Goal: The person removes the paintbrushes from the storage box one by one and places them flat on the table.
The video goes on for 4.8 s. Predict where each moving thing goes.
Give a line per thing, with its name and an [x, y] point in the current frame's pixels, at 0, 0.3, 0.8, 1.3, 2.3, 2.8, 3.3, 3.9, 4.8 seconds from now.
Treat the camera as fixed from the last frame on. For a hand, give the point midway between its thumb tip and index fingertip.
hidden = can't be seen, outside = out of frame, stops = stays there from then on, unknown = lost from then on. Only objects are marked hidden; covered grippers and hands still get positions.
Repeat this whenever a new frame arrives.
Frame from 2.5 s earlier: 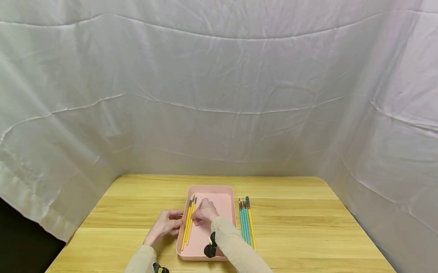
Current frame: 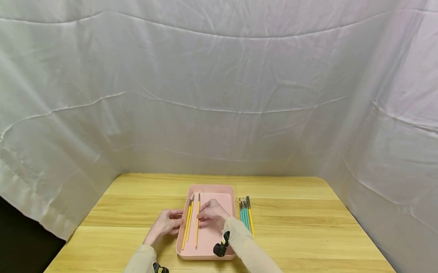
thin yellow paintbrush: [198, 221] [201, 221] [204, 221] [213, 221] [242, 224] [252, 225] stops
right hand: [198, 215] [202, 214] [205, 214] [214, 214] [243, 219] [252, 219] stops

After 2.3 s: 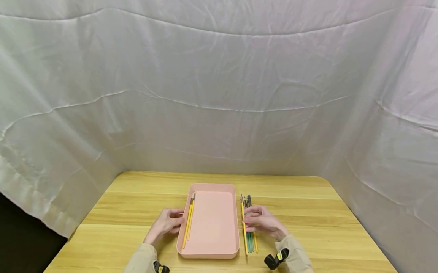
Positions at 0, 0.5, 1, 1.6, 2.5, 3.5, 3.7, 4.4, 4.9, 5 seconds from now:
thin yellow paintbrush: [244, 224] [253, 224] [256, 223] [256, 224] [256, 225] stops
right hand: [244, 219] [253, 218] [256, 219] [256, 220] [255, 218] [254, 214] [254, 213] [250, 209] [241, 207] [240, 207]

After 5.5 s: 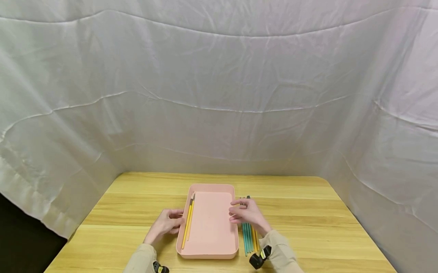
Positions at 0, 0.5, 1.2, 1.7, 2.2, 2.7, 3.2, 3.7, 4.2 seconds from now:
right hand: [231, 207] [224, 207] [208, 206] [200, 206] [195, 209] [193, 213] stops

